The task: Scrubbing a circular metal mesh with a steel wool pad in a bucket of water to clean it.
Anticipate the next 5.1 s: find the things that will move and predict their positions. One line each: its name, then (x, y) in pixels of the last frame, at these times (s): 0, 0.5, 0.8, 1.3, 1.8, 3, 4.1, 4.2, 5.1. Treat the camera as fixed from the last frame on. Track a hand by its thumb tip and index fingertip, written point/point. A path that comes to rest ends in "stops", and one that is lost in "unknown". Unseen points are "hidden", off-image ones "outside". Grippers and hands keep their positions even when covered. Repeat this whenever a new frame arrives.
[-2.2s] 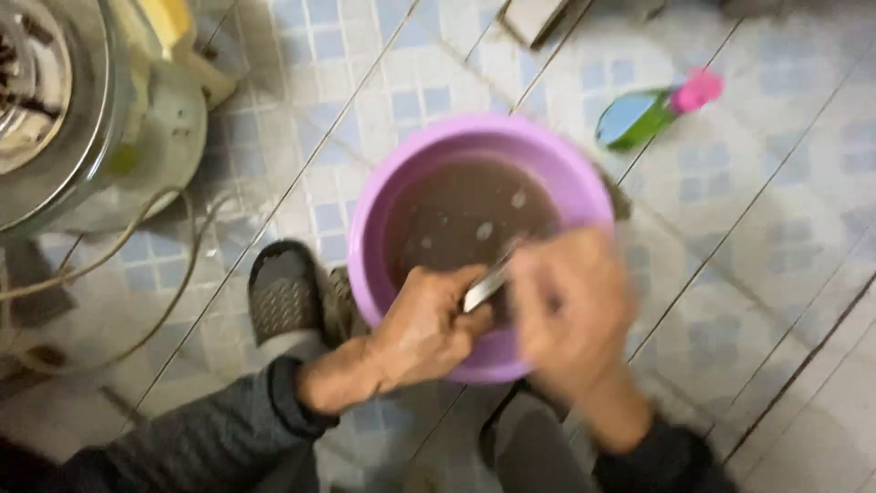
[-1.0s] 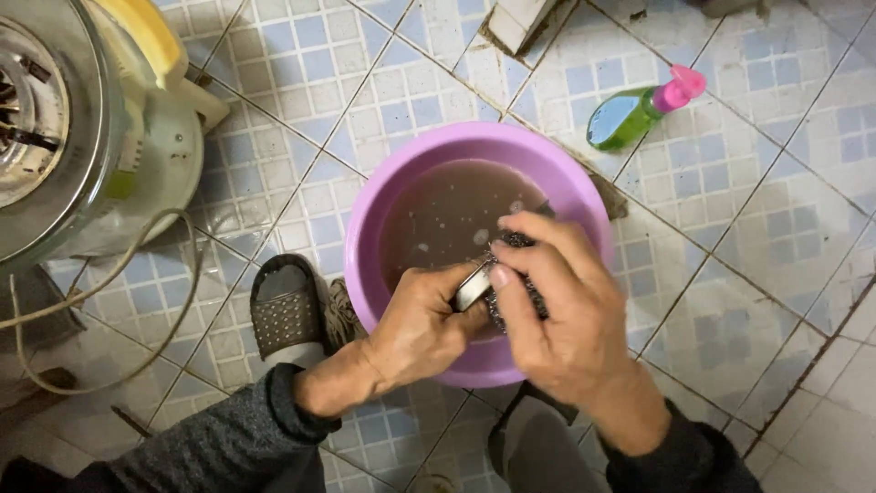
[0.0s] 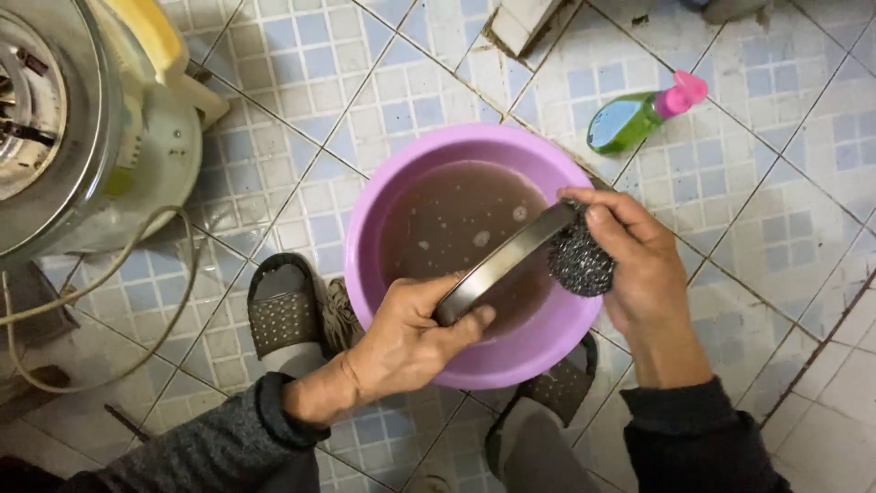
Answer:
round perforated metal mesh plate: (508, 263) (510, 280) (504, 278) (503, 289) (498, 288) (511, 272) (495, 280) (490, 284) (490, 266)
steel wool pad: (582, 260) (579, 278) (562, 280) (553, 289) (546, 274) (597, 278) (539, 277) (518, 281) (552, 265)
left hand: (492, 319)/(479, 340) (502, 340)/(494, 351) (494, 340)/(488, 351) (488, 336)/(483, 348) (484, 325)/(487, 338) (496, 327)/(489, 333) (480, 332)/(500, 326) (477, 332)/(498, 325) (471, 317)/(481, 315)
right hand: (589, 209)/(573, 196) (567, 234)/(571, 218) (552, 238)/(538, 233) (540, 248)/(539, 257) (526, 241)/(524, 235) (581, 239)/(580, 193) (530, 267)/(517, 242) (508, 279)/(499, 252) (553, 245)/(539, 218)

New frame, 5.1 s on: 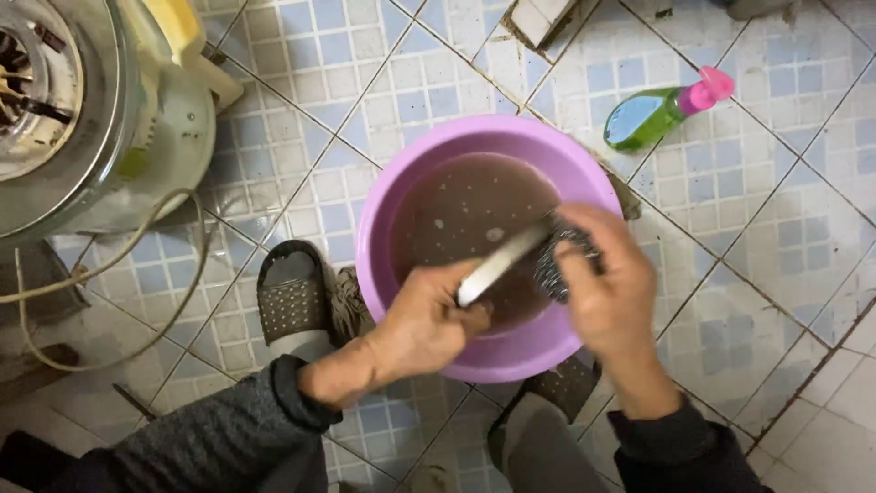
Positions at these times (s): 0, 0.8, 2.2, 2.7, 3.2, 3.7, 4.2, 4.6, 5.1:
round perforated metal mesh plate: (505, 263) (522, 266) (505, 280) (521, 254) (529, 263) (504, 280) (496, 284) (500, 267) (488, 272)
steel wool pad: (567, 264) (609, 279) (532, 291) (598, 287) (608, 280) (550, 288) (522, 303) (590, 263) (613, 273)
left hand: (485, 314)/(496, 312) (493, 314)/(506, 286) (491, 310)/(475, 324) (515, 307)/(488, 330) (507, 318)/(519, 300) (486, 323)/(515, 314) (481, 322)/(489, 329) (477, 291)/(487, 264) (440, 245)/(444, 233)
right hand: (569, 245)/(555, 217) (598, 254)/(607, 219) (546, 260)/(532, 266) (594, 253)/(589, 224) (597, 256)/(603, 209) (529, 264)/(531, 248) (506, 267)/(500, 288) (611, 225)/(610, 224) (630, 231)/(632, 227)

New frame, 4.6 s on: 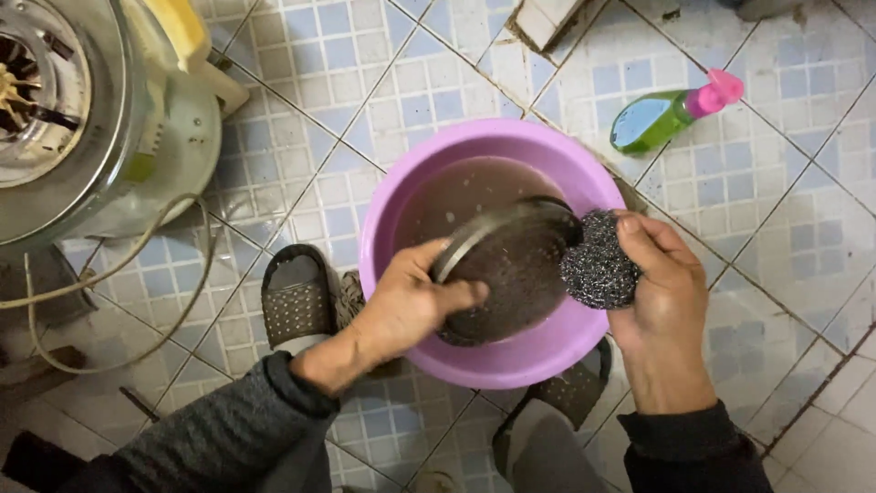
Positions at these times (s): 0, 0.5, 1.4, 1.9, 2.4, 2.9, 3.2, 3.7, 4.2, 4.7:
round perforated metal mesh plate: (506, 267) (494, 271) (470, 253) (475, 252) (495, 242) (497, 250) (484, 257) (474, 255) (474, 235) (492, 240)
steel wool pad: (600, 263) (624, 273) (647, 255) (526, 261) (510, 248) (486, 259) (507, 221) (683, 252) (708, 231) hidden
gray-brown abrasive cloth scrap: (631, 197) (631, 197) (631, 197) (631, 197) (631, 197) (631, 197) (631, 197) (631, 197) (702, 144) (452, 224)
left hand: (483, 292)/(494, 264) (446, 244)/(450, 231) (417, 202)/(439, 210) (415, 182)/(450, 197) (454, 209)/(463, 204) (453, 216)/(473, 220) (449, 216)/(471, 216) (426, 223)/(449, 220) (417, 203)/(448, 205) (441, 199)/(467, 211)
right hand: (623, 224)/(621, 223) (642, 231)/(644, 226) (650, 261)/(684, 206) (505, 295)/(536, 214) (490, 254)/(506, 229) (472, 270)/(480, 265) (494, 234)/(515, 231) (640, 231)/(671, 227) (711, 192)/(725, 171) (453, 267)/(469, 259)

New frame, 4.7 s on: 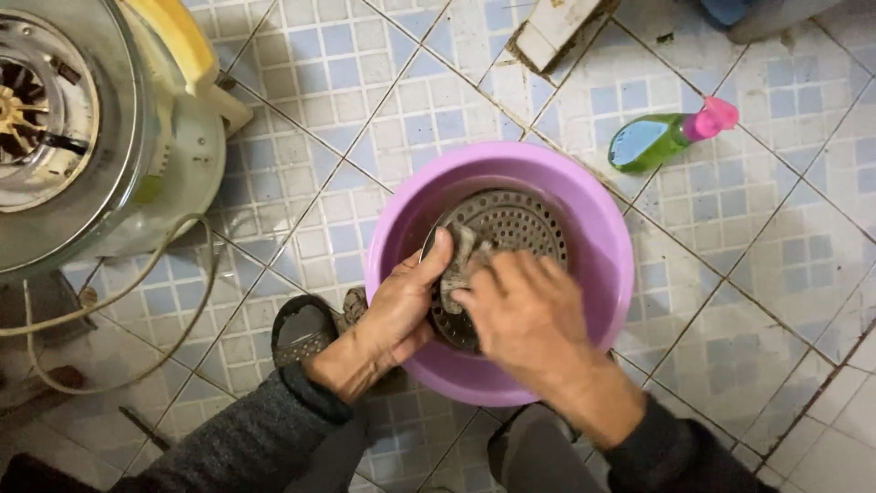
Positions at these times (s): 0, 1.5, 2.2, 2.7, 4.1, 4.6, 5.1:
round perforated metal mesh plate: (498, 267) (491, 284) (490, 235) (500, 257) (486, 259) (486, 303) (483, 284)
gray-brown abrasive cloth scrap: (465, 260) (498, 250) (459, 306) (471, 263) (523, 266) (473, 213) (468, 232)
left hand: (449, 229)/(473, 237) (454, 229)/(479, 248) (412, 200)/(474, 202) (424, 210)/(450, 225) (452, 259)/(448, 236) (481, 297)/(479, 269) (463, 247)/(465, 261)
right hand: (460, 294)/(475, 285) (487, 273)/(478, 263) (443, 333)/(454, 309) (464, 300)/(447, 279) (524, 287)/(529, 261) (474, 220)/(463, 225) (476, 266)/(467, 264)

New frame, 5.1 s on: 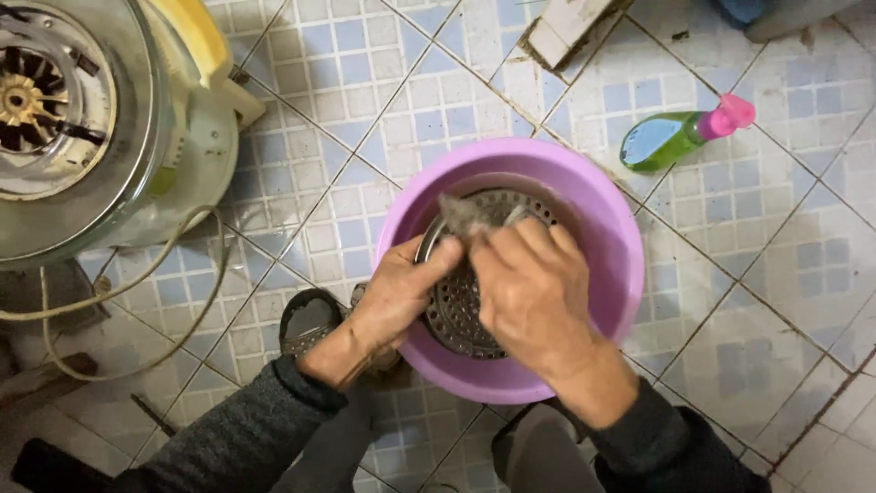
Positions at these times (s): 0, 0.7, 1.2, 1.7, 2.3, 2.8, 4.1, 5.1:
round perforated metal mesh plate: (490, 273) (494, 255) (488, 258) (488, 256) (508, 272) (495, 285) (422, 287) (480, 330)
steel wool pad: hidden (558, 312) (671, 321) (685, 276) (549, 254) (544, 248) (488, 271) (576, 277)
gray-brown abrasive cloth scrap: (476, 219) (522, 261) (663, 248) (658, 217) stops
left hand: (471, 234)/(472, 250) (417, 208)/(431, 238) (444, 261)/(445, 230) (451, 277)/(454, 224) (474, 314)/(475, 266) (464, 312)/(461, 304) (396, 295)/(395, 276) (442, 320)/(457, 289)
right hand: (484, 254)/(474, 253) (534, 286)/(537, 258) (676, 267)/(680, 248) (702, 226)/(694, 230) (533, 263)/(540, 244) (532, 240)/(541, 277) (470, 260)/(474, 256) (554, 300)/(549, 239)

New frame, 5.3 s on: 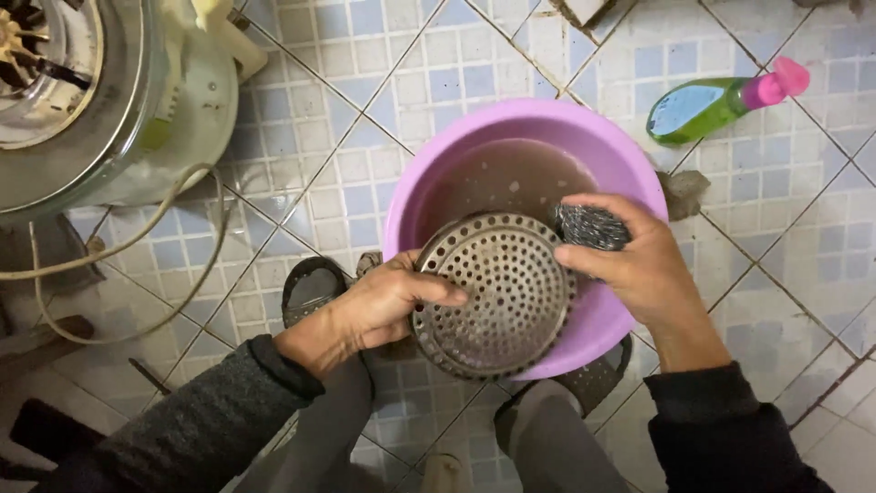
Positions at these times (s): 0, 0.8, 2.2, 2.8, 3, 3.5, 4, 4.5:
round perforated metal mesh plate: (494, 294) (512, 289) (514, 257) (504, 244) (514, 250) (513, 255) (516, 226) (507, 248)
steel wool pad: (591, 230) (547, 237) (489, 268) (475, 276) (480, 251) (474, 294) (540, 235) (532, 225)
left hand: (466, 302)/(474, 268) (513, 315)/(510, 265) (483, 193)/(510, 213) (457, 188)/(499, 217) (472, 192)/(511, 223) (472, 202)/(496, 230) (505, 195)/(486, 208) (495, 184)/(461, 211)
right hand: (564, 256)/(569, 200) (531, 214)/(537, 214) (472, 268)/(470, 255) (469, 294)/(452, 284) (481, 254)/(474, 238) (474, 314)/(470, 311) (518, 273)/(547, 211) (509, 240)/(530, 205)

